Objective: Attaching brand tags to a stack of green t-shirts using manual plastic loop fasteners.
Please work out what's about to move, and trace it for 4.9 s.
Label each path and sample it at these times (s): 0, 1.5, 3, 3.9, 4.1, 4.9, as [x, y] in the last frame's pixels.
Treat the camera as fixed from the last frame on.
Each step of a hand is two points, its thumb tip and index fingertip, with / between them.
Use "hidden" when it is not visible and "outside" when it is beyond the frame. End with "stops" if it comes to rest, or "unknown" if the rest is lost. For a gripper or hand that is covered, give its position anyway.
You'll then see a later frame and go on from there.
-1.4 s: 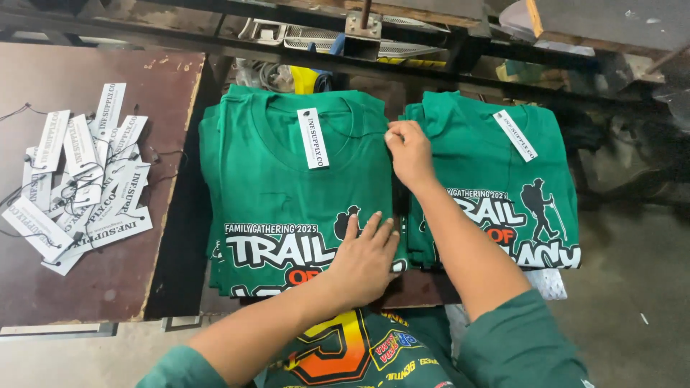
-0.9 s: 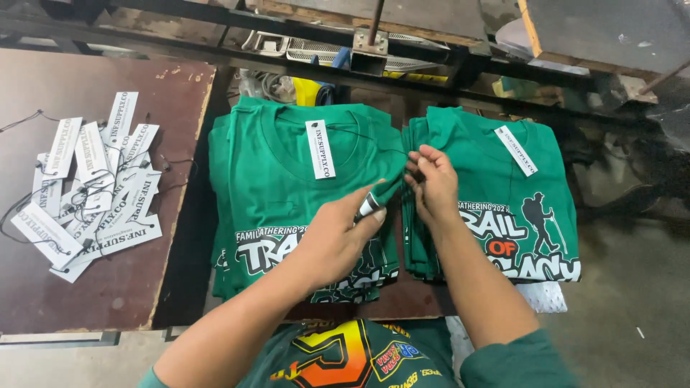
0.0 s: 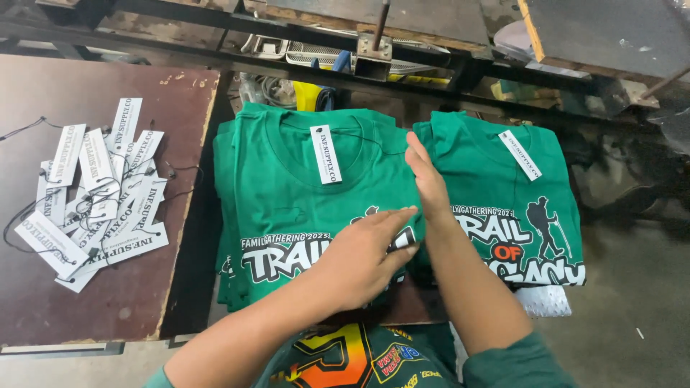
folded green printed t-shirt: [323, 205] [529, 204] [391, 143] stops
left hand: [412, 248]/[417, 211] [500, 196]/[490, 153] [282, 121]/[275, 107] [154, 137]/[136, 129] [124, 135]/[105, 132] [122, 153]/[106, 154]
right hand: [414, 151]/[417, 132] [555, 172]/[568, 146] [521, 105]/[513, 71] [200, 128]/[184, 115] stops

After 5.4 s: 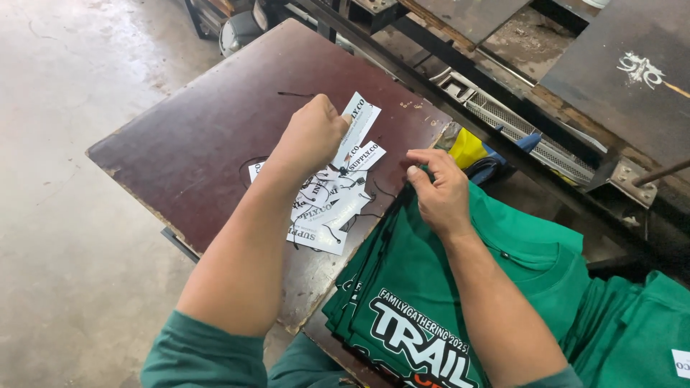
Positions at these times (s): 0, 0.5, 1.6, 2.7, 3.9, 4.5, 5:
white brand tag with black loop: [354, 119] [368, 95] [348, 77] [371, 81] [292, 49] [320, 59] [379, 95]
left hand: [345, 123]/[336, 130] [356, 94]/[360, 95] [342, 75]/[332, 92] [341, 77]/[340, 77] [284, 54]/[282, 50] [315, 62]/[312, 64] [376, 91]/[369, 93]
right hand: [413, 166]/[408, 156] [403, 174]/[401, 159] [357, 208]/[358, 199] [382, 198]/[384, 164] [413, 173]/[408, 153] [388, 185]/[373, 171] [406, 186]/[399, 187]

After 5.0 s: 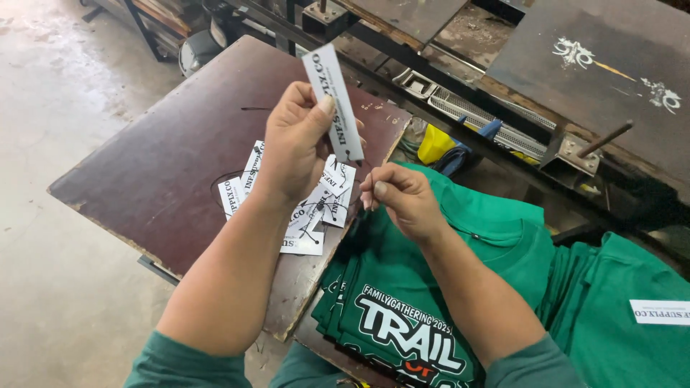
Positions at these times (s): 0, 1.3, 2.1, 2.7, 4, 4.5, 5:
white brand tag with black loop: [332, 103] [485, 240] [417, 256] stops
left hand: [330, 100]/[324, 102] [482, 233]/[473, 235] [489, 291]/[498, 250] [471, 244]/[475, 232] [466, 218]/[463, 220] [471, 220]/[473, 220] [461, 218]/[456, 219]
right hand: [374, 185]/[368, 187] [470, 295]/[474, 248] [496, 266]/[501, 261] [494, 232]/[497, 222] [481, 219]/[478, 211] [484, 217]/[483, 219] [484, 230]/[486, 219]

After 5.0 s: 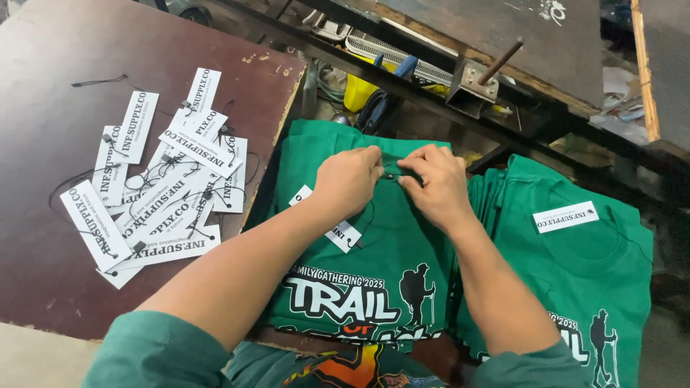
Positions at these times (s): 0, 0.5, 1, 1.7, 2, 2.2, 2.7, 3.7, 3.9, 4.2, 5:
left hand: [377, 171]/[372, 172] [374, 167]/[374, 169] [379, 163]/[375, 165] [403, 169]/[400, 169] [386, 161]/[383, 162] [380, 162]/[375, 160] [381, 163]/[371, 164] [386, 170]/[376, 175] [385, 170]/[375, 175] [386, 172]/[377, 175] [382, 168]/[378, 170]

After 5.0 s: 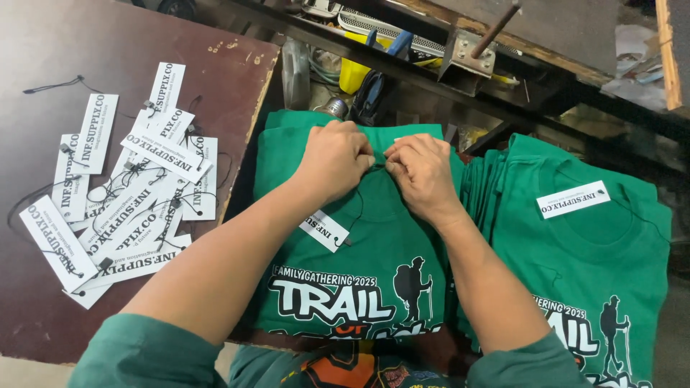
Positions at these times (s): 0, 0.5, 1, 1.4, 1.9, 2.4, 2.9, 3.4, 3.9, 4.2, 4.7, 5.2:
white brand tag with black loop: [318, 225] [318, 225] [318, 225] [318, 225] [318, 225] [318, 225] [358, 215] [375, 198] [376, 208] [376, 208] [376, 208] [368, 204]
left hand: [368, 157]/[364, 160] [372, 164]/[364, 166] [371, 165]/[361, 166] [379, 173]/[365, 172] [374, 161]/[363, 168] [369, 148]/[360, 144] [359, 130]/[353, 128] [357, 134]/[348, 128] [437, 322]/[448, 267] [423, 315]/[439, 276] [431, 292]/[444, 271] [446, 338]/[467, 301]
right hand: [382, 159]/[392, 165] [383, 159]/[392, 166] [388, 165]/[393, 169] [388, 162]/[395, 170] [377, 167]/[385, 168] [394, 162]/[396, 168] [465, 166]/[464, 171] [499, 195]/[499, 200] [443, 263]/[439, 269] [452, 283]/[447, 280] [491, 297]/[474, 278] [467, 224]/[423, 204]

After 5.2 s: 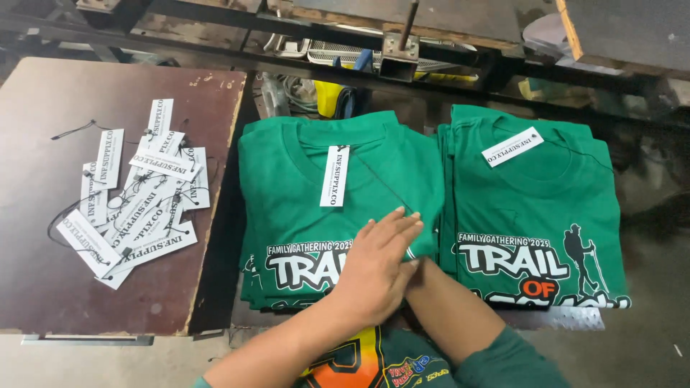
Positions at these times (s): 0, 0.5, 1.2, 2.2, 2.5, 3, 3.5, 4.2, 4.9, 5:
folded green printed t-shirt: [340, 205] [401, 186] [568, 194] [558, 194] [556, 195] [548, 194] [529, 203] [539, 198] stops
white brand tag with black loop: [335, 176] [385, 149] [563, 163] [554, 167] [548, 168] [538, 170] [541, 175] [549, 172] stops
left hand: [412, 263]/[421, 226] [503, 264]/[507, 224] [677, 269]/[677, 215] [503, 153]/[474, 148] [482, 155]/[461, 147] [470, 155]/[440, 145] [541, 261]/[524, 207] [545, 249]/[538, 199] [482, 250]/[490, 215] [457, 226]/[459, 185]
right hand: [427, 183]/[388, 175] [490, 176]/[456, 168] [588, 233]/[559, 223] [609, 224]/[591, 218] [632, 159]/[616, 158] [640, 141]/[633, 141] [588, 167]/[610, 153] [551, 206]/[572, 175] [518, 215]/[535, 178] [519, 212]/[537, 176]

